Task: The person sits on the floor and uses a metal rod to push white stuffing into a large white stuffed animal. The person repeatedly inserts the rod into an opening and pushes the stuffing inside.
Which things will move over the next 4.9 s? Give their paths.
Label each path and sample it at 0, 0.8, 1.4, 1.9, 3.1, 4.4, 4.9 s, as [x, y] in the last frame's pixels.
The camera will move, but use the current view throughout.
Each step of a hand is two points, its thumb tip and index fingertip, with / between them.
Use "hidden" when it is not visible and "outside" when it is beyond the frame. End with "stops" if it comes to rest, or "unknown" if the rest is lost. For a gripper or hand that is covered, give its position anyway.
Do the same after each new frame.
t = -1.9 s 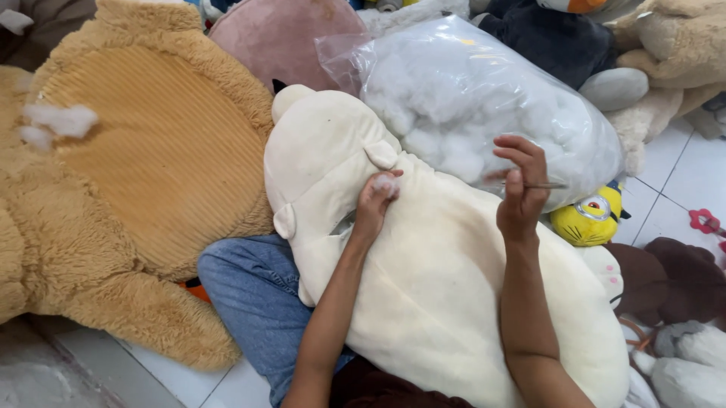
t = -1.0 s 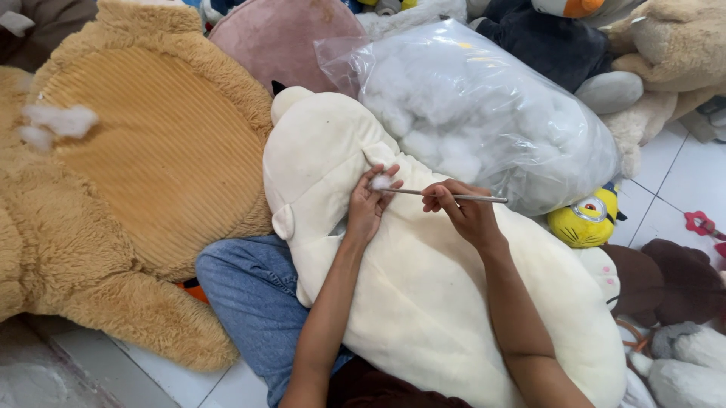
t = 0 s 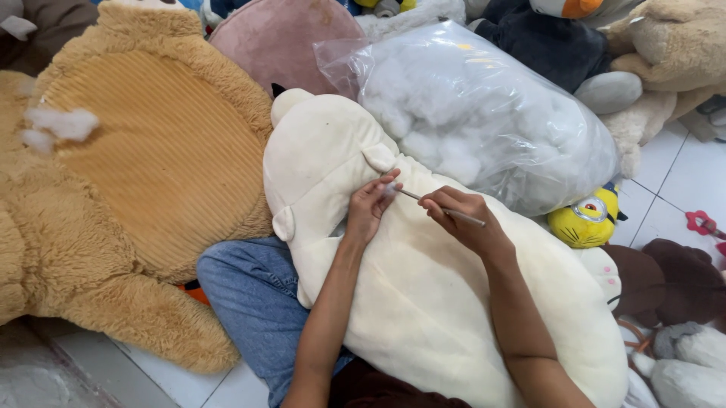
thin metal rod: [440, 207] [432, 211] [443, 203] [547, 172] [431, 179] [458, 198] [449, 199]
small tuft of white stuffing: hidden hidden hidden hidden [423, 193] [384, 195] [388, 185]
left hand: [384, 188]/[392, 178] [388, 189]/[391, 170] [379, 190]/[390, 175] [347, 227]/[356, 221] [420, 195]/[417, 180] [384, 197]/[387, 178] [386, 189]/[376, 188]
right hand: [425, 202]/[424, 207] [419, 210]/[419, 211] [427, 200]/[427, 209] [531, 161]/[537, 174] [422, 208]/[429, 184] [448, 188]/[432, 199] [437, 194]/[428, 197]

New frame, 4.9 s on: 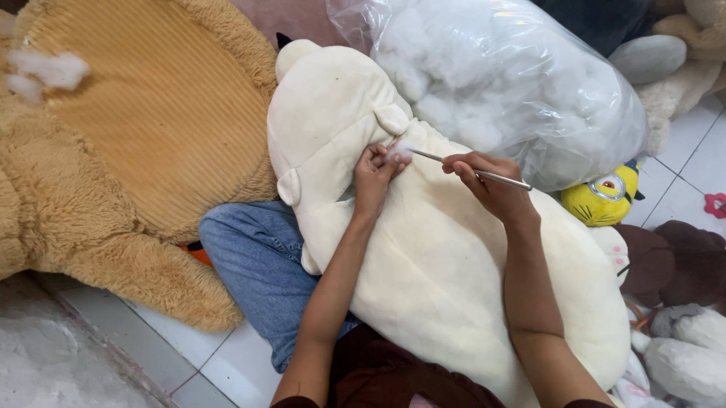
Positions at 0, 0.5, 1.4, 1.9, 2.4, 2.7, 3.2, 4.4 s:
thin metal rod: [468, 169] [471, 168] [471, 177] [460, 185] [457, 187] [557, 164] [573, 131] [465, 137]
small tuft of white stuffing: [400, 151] [396, 152] [395, 164] [399, 165] [407, 166] [383, 183] hidden hidden
left hand: [398, 156]/[388, 154] [390, 152]/[395, 143] [388, 156]/[392, 144] [411, 163]/[404, 148] [414, 171]/[416, 157] [373, 183]/[377, 175] [376, 199]/[368, 213] [462, 147]/[461, 120]
right hand: [457, 163]/[446, 165] [461, 160]/[446, 167] [455, 170]/[443, 178] [440, 180]/[438, 185] [439, 183]/[436, 184] [548, 150]/[525, 158] [560, 122]/[561, 139] [467, 146]/[463, 134]

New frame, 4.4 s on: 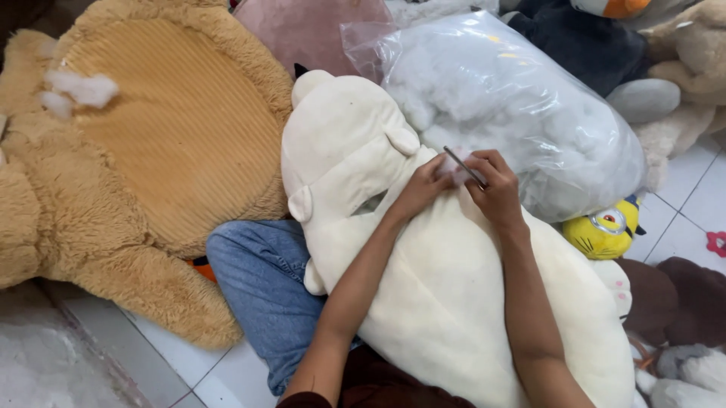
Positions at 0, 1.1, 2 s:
thin metal rod: [466, 168] hidden [485, 200]
small tuft of white stuffing: [453, 169] [413, 172] [416, 174]
left hand: [463, 177]/[462, 152] [410, 169]/[419, 156] [415, 175]/[423, 169]
right hand: [468, 177]/[465, 165] [554, 166]/[541, 138] [475, 185]/[456, 194]

